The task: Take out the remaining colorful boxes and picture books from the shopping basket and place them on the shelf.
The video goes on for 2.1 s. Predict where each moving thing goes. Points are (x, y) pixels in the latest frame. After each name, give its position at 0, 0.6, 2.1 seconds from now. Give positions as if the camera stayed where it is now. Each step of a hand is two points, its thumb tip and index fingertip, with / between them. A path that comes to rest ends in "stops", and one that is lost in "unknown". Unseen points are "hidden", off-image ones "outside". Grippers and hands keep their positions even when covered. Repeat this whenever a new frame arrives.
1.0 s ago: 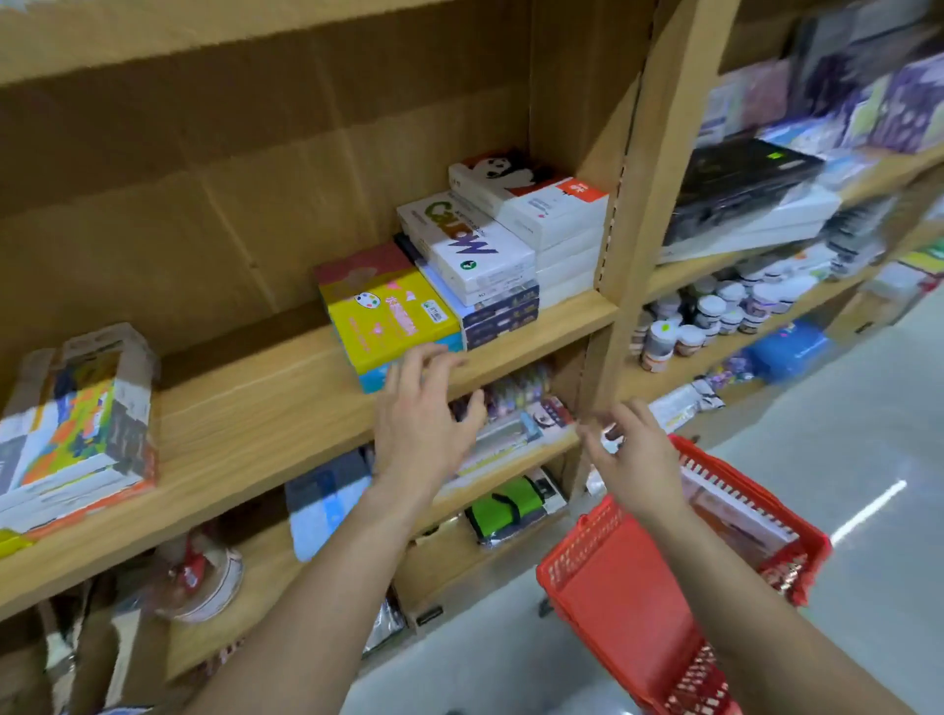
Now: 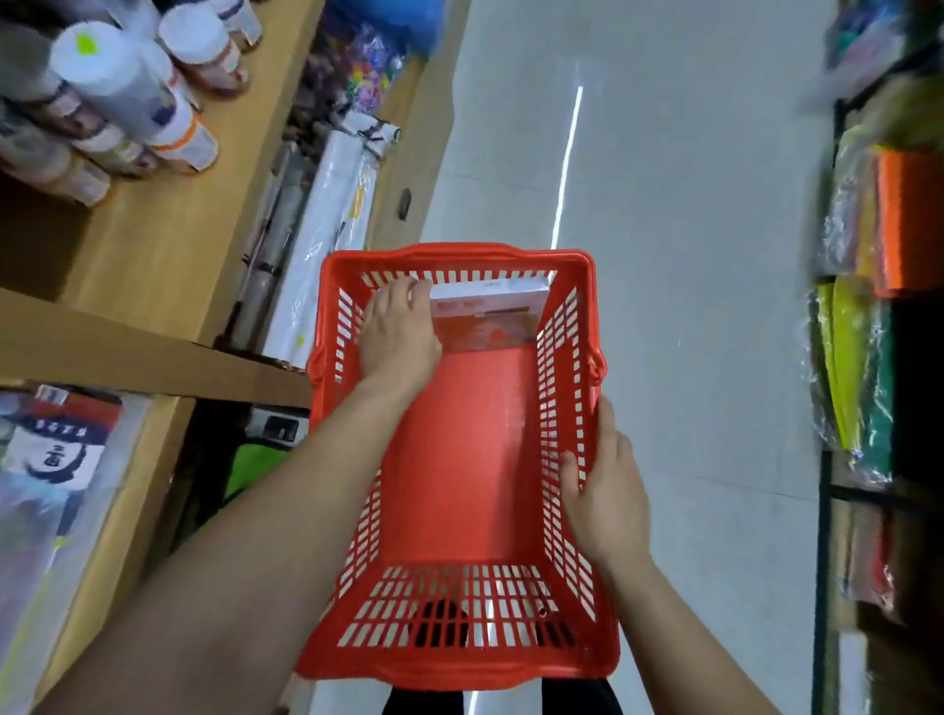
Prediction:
white box with colorful orange artwork: (479, 313) (436, 421) hidden
left hand: (429, 338)/(421, 285) (388, 419)/(370, 428) unknown

